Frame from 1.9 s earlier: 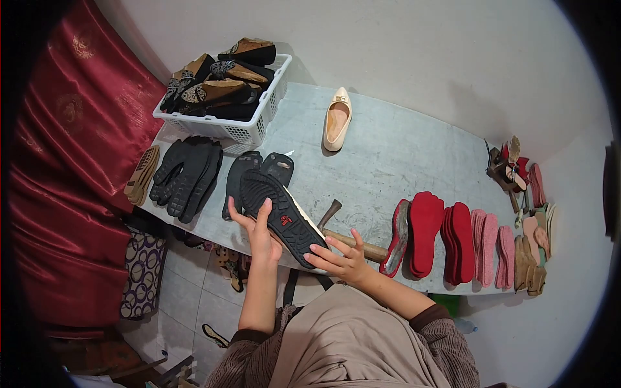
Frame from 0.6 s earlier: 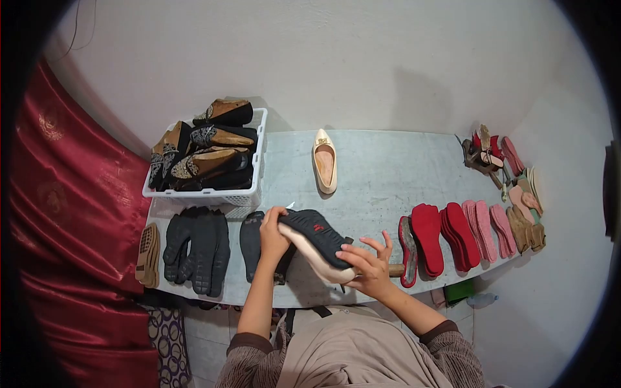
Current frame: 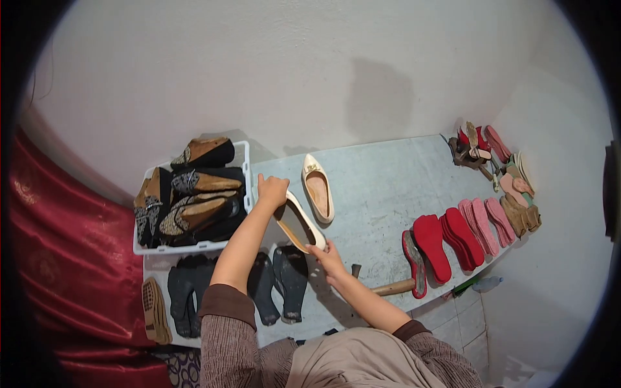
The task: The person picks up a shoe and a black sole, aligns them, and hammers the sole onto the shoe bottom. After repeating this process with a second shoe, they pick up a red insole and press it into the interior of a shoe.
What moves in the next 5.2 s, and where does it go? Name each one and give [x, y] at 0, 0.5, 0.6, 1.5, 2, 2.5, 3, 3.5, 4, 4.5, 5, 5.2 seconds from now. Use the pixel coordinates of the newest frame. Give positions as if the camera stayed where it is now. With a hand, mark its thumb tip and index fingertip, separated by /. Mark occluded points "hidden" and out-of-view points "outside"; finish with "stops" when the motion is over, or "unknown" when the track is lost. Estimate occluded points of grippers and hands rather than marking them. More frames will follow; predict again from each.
cream pointed flat shoe with black sole: [297, 222] [292, 211] [292, 211] [294, 212] [289, 199] stops
red insole with gray underside: [415, 263] [415, 263] [415, 263] [415, 263] [415, 263] [415, 263] [415, 263] [413, 263] [406, 258] [434, 257] [413, 272] [388, 279]
left hand: [281, 193]/[284, 188] [288, 174]/[288, 177] [289, 174]/[290, 178] [292, 176]/[294, 166] [279, 188]/[277, 172] [322, 294]/[318, 287] [382, 296]/[378, 290] [417, 261]/[405, 248] [411, 256]/[405, 253] [441, 261]/[436, 255] [399, 287]/[396, 284] [347, 304]/[345, 302]
right hand: [307, 245]/[317, 238] [291, 222]/[293, 226] [292, 218]/[294, 223] [295, 219]/[305, 222] [303, 241]/[314, 236] [369, 295]/[369, 294] [418, 297]/[421, 293] [439, 275]/[442, 257] [439, 276]/[443, 256] [445, 283]/[442, 261] [426, 294]/[415, 278] [395, 301]/[387, 288]

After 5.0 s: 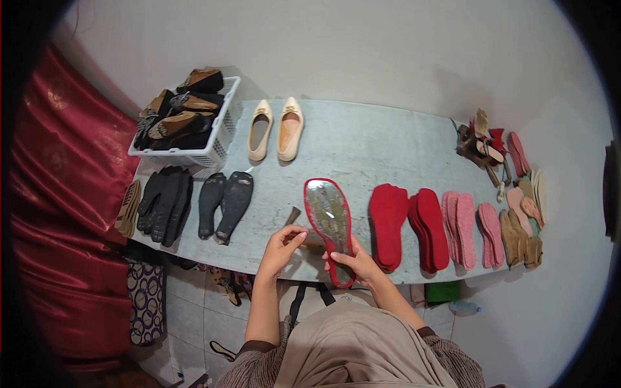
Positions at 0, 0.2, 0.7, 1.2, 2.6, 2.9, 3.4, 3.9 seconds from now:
red insole with gray underside: [331, 228] [301, 224] [247, 219] hidden [246, 217] [241, 216] stops
black treaded rubber sole: hidden [165, 203] [165, 203] [163, 201] [132, 189] [161, 200] [159, 205] [159, 205]
left hand: [304, 234]/[306, 232] [248, 229]/[250, 228] [164, 225]/[159, 218] [166, 222]/[158, 213] [127, 204]/[121, 200] [162, 214]/[161, 204] [168, 203]/[166, 198] [153, 203]/[150, 189]
right hand: [332, 257]/[332, 236] [295, 248]/[297, 233] [244, 219]/[242, 224] unknown

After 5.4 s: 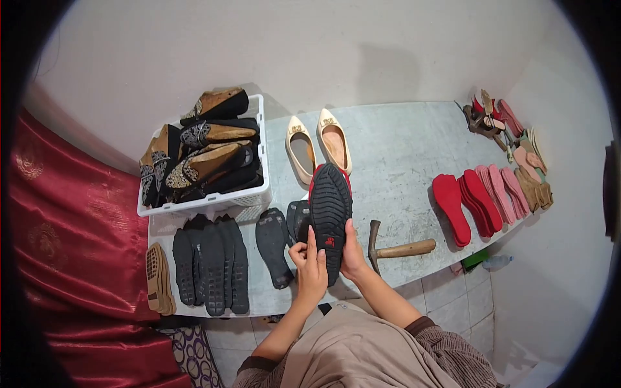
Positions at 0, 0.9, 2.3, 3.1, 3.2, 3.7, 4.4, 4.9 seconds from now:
red insole with gray underside: [316, 179] [276, 222] [354, 276] [383, 246] [381, 245] [357, 233] [319, 220] [322, 195]
black ribbed sole with red logo: [330, 222] [330, 259] [441, 291] [446, 289] [445, 289] [415, 275] [356, 271] [340, 249]
left hand: [321, 252]/[310, 230] [291, 224]/[292, 216] [395, 276]/[392, 248] [381, 267]/[381, 257] [379, 266]/[378, 256] [350, 246]/[346, 241] [313, 225]/[305, 217] [336, 232]/[338, 226]
right hand: [352, 219]/[321, 223] [346, 281]/[333, 271] [416, 262]/[404, 291] [420, 269]/[410, 289] [419, 270]/[409, 290] [403, 290]/[385, 288] [357, 283]/[342, 281] [344, 264]/[333, 267]

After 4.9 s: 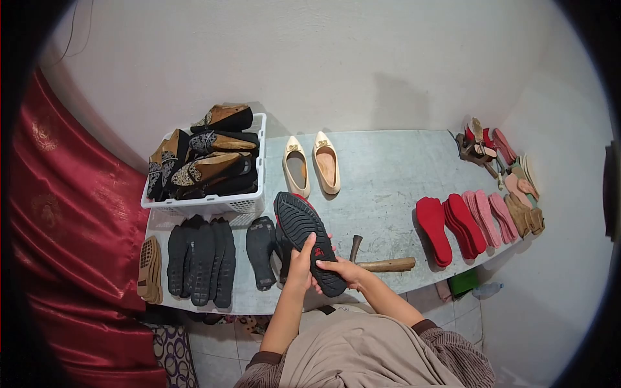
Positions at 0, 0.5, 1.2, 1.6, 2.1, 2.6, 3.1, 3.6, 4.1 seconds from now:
red insole with gray underside: [305, 202] [293, 205] [297, 190] [298, 195] [282, 214] [277, 255] [276, 256] [283, 254] [307, 226]
black ribbed sole with red logo: [310, 241] [303, 241] [324, 224] [325, 228] [317, 235] [311, 254] [312, 257] [313, 257] [306, 254]
left hand: [313, 235]/[318, 232] [303, 234]/[310, 234] [316, 243]/[319, 233] [318, 248]/[320, 235] [307, 252]/[329, 240] [262, 228]/[279, 213] [270, 227]/[279, 218] [277, 228]/[272, 222] [272, 215]/[271, 216]
right hand: [319, 264]/[310, 269] [314, 266]/[313, 268] [328, 249]/[326, 252] [332, 252]/[326, 252] [328, 272]/[320, 258] [336, 284]/[326, 267] [338, 278]/[329, 267] [337, 277]/[328, 265] [330, 283]/[320, 262]

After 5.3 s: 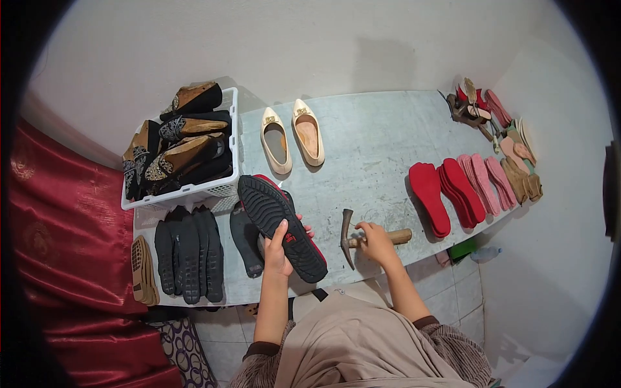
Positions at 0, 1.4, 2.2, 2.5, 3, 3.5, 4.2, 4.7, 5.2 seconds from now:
red insole with gray underside: [271, 185] [295, 188] [243, 197] [257, 201] [258, 205] [267, 202] [268, 202] [257, 205] [265, 207]
black ribbed sole with red logo: [281, 227] [299, 232] [275, 229] [287, 234] [286, 234] [293, 234] [293, 235] [282, 236] [290, 237]
hammer with wooden handle: [373, 240] [374, 225] [365, 231] [352, 227] [350, 242] [329, 236] [331, 232] [324, 245] [329, 234]
left hand: [285, 221]/[291, 213] [292, 221]/[299, 218] [265, 224]/[274, 220] [283, 228]/[288, 222] [284, 229]/[287, 223] [292, 230]/[293, 224] [292, 229]/[293, 223] [280, 228]/[283, 224] [287, 230]/[289, 224]
right hand: [354, 242]/[356, 229] [351, 231]/[360, 222] [345, 234]/[349, 234] [333, 234]/[341, 230] [337, 245]/[343, 238] [311, 245]/[321, 234] [310, 234]/[320, 223] [303, 249]/[313, 238] [309, 239]/[319, 229]

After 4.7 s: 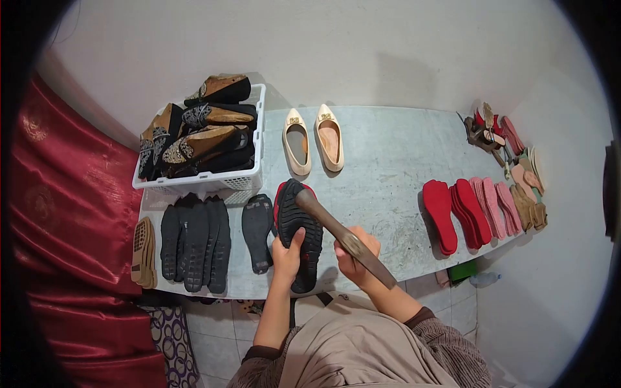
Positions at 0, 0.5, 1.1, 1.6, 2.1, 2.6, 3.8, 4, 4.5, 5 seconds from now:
red insole with gray underside: [278, 200] [286, 203] [290, 202] [283, 202] [285, 207] [291, 207] [283, 202] [275, 204] [282, 205] [282, 206]
hammer with wooden handle: [349, 242] [356, 232] [355, 242] [364, 232] [355, 229] [349, 226] [332, 226] [346, 226] [363, 224] [331, 227]
left hand: [299, 225]/[301, 222] [305, 228]/[306, 223] [312, 231]/[312, 230] [306, 227]/[307, 223] [307, 226]/[308, 223] [312, 230]/[313, 227] [311, 225]/[307, 222] stops
right hand: [325, 245]/[335, 236] [333, 235]/[342, 228] [334, 249]/[344, 240] [342, 237]/[351, 230] [338, 232]/[345, 231] [334, 229]/[342, 228] [326, 231]/[334, 228] [332, 228]/[339, 230] [342, 219]/[348, 229] [316, 228]/[322, 226]

